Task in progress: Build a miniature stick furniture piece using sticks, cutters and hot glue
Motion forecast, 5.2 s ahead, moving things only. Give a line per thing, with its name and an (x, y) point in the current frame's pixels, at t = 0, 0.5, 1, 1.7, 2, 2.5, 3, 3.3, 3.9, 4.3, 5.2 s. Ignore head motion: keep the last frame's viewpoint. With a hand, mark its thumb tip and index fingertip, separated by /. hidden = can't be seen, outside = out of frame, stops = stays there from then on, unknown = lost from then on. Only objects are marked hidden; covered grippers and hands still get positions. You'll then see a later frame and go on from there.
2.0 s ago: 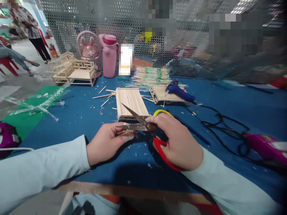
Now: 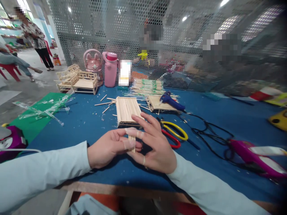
blue hot glue gun: (171, 101) (171, 101) (171, 101) (171, 101) (171, 101) (171, 101) (171, 101) (171, 101) (171, 101) (171, 99) (179, 92)
bunch of short wooden sticks: (132, 142) (131, 143) (128, 139) (128, 144) stops
single short wooden stick: hidden hidden hidden (131, 140) (142, 129) (129, 118) (131, 109) (131, 112) (121, 124) (107, 108) (111, 122)
left hand: (139, 140)/(141, 133) (137, 136)/(134, 121) (135, 135)/(130, 121) (136, 143)/(133, 127) (129, 147)/(138, 145) (122, 123)/(123, 122) (128, 109)/(128, 110) (129, 107)/(126, 109) (121, 114)/(118, 125) (110, 108)/(109, 121) (117, 128)/(117, 125)
right hand: (130, 145)/(126, 132) (128, 145)/(126, 133) (130, 156)/(133, 117) (133, 137)/(133, 140) (145, 125)/(148, 127) (135, 116)/(133, 118) (131, 104)/(134, 109) (134, 105)/(130, 117) (139, 103)/(136, 103) (174, 103)/(172, 98) (174, 92)/(175, 89)

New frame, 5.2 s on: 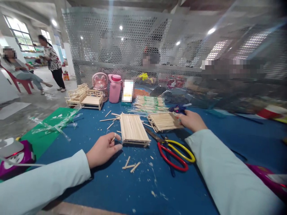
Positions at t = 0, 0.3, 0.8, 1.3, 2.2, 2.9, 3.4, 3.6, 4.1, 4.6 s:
blue hot glue gun: (180, 110) (188, 99) (173, 126) (160, 140) (156, 141) (170, 119) (173, 123) stops
single short wooden stick: (114, 139) (116, 139) hidden hidden hidden (111, 126) (127, 151) (129, 154) (129, 143) (128, 143)
left hand: (120, 146)/(120, 143) (125, 146)/(123, 142) (126, 152)/(121, 155) (113, 149)/(116, 146) (114, 146)/(116, 141) (116, 134)/(122, 134) (131, 155)/(123, 127) (132, 156)/(128, 133) (126, 152)/(122, 147) (127, 150)/(124, 150)
right hand: (175, 110)/(176, 108) (180, 103)/(179, 105) (172, 132)/(176, 145) (162, 146)/(173, 163) (159, 148)/(156, 155) (171, 123)/(171, 119) (130, 155)/(124, 156) (128, 153)/(130, 155) (131, 137)/(132, 139) (130, 140)/(131, 141)

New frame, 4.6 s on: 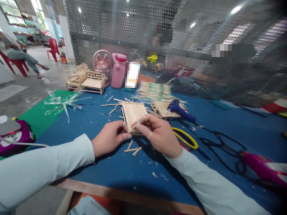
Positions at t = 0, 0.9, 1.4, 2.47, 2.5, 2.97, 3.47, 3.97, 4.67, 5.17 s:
left hand: (130, 135)/(127, 135) (130, 135)/(128, 135) (131, 135)/(128, 135) (130, 135)/(127, 135) (130, 135)/(127, 135) (128, 136)/(127, 134) (122, 105)/(122, 112) (126, 112)/(125, 111) (123, 123)/(140, 122) (125, 117)/(126, 112)

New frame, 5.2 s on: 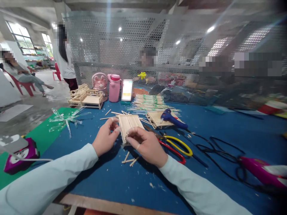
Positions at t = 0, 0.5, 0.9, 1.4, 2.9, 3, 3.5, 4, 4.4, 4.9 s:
left hand: (120, 129)/(121, 124) (127, 131)/(123, 126) (127, 132)/(123, 126) (127, 132)/(123, 126) (129, 131)/(124, 125) (129, 131)/(124, 125) (127, 131)/(123, 125) (121, 135)/(127, 134) (121, 135)/(128, 134) (118, 133)/(127, 128)
right hand: (127, 138)/(126, 137) (128, 138)/(127, 138) (128, 137)/(127, 138) (128, 138)/(127, 135) (140, 138)/(131, 124) (136, 135)/(128, 126) (126, 134)/(127, 139) (126, 135)/(130, 140) (125, 136)/(127, 140) (125, 137)/(127, 140)

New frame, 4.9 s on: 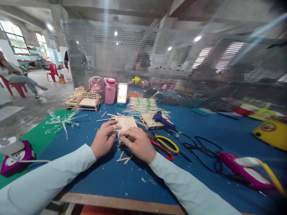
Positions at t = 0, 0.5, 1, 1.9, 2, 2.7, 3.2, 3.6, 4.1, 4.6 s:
left hand: (113, 133)/(121, 129) (112, 133)/(124, 133) (112, 133)/(123, 132) (112, 133)/(124, 133) (112, 133)/(124, 133) (112, 134)/(124, 132) (111, 126)/(113, 123) (115, 129)/(115, 128) (124, 136)/(120, 135) (119, 134)/(121, 132)
right hand: (120, 138)/(121, 139) (122, 140)/(124, 134) (139, 132)/(138, 131) (131, 139)/(130, 137) (132, 139)/(131, 136) (136, 134)/(131, 132) (143, 132)/(135, 127) (137, 135)/(131, 127) (136, 136)/(130, 129) (134, 138)/(126, 127)

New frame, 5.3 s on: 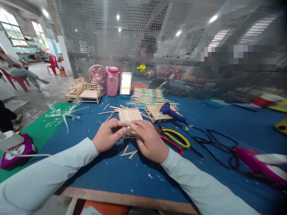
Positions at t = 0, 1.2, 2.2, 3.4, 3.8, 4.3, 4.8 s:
left hand: (125, 128)/(128, 129) (127, 128)/(128, 131) (127, 129)/(128, 131) (115, 125)/(126, 122) (116, 125)/(128, 125) stops
right hand: (139, 136)/(123, 122) (139, 136)/(124, 122) (139, 136)/(124, 121) (144, 133)/(134, 115) (176, 111)/(176, 96) (169, 115)/(169, 113) unknown

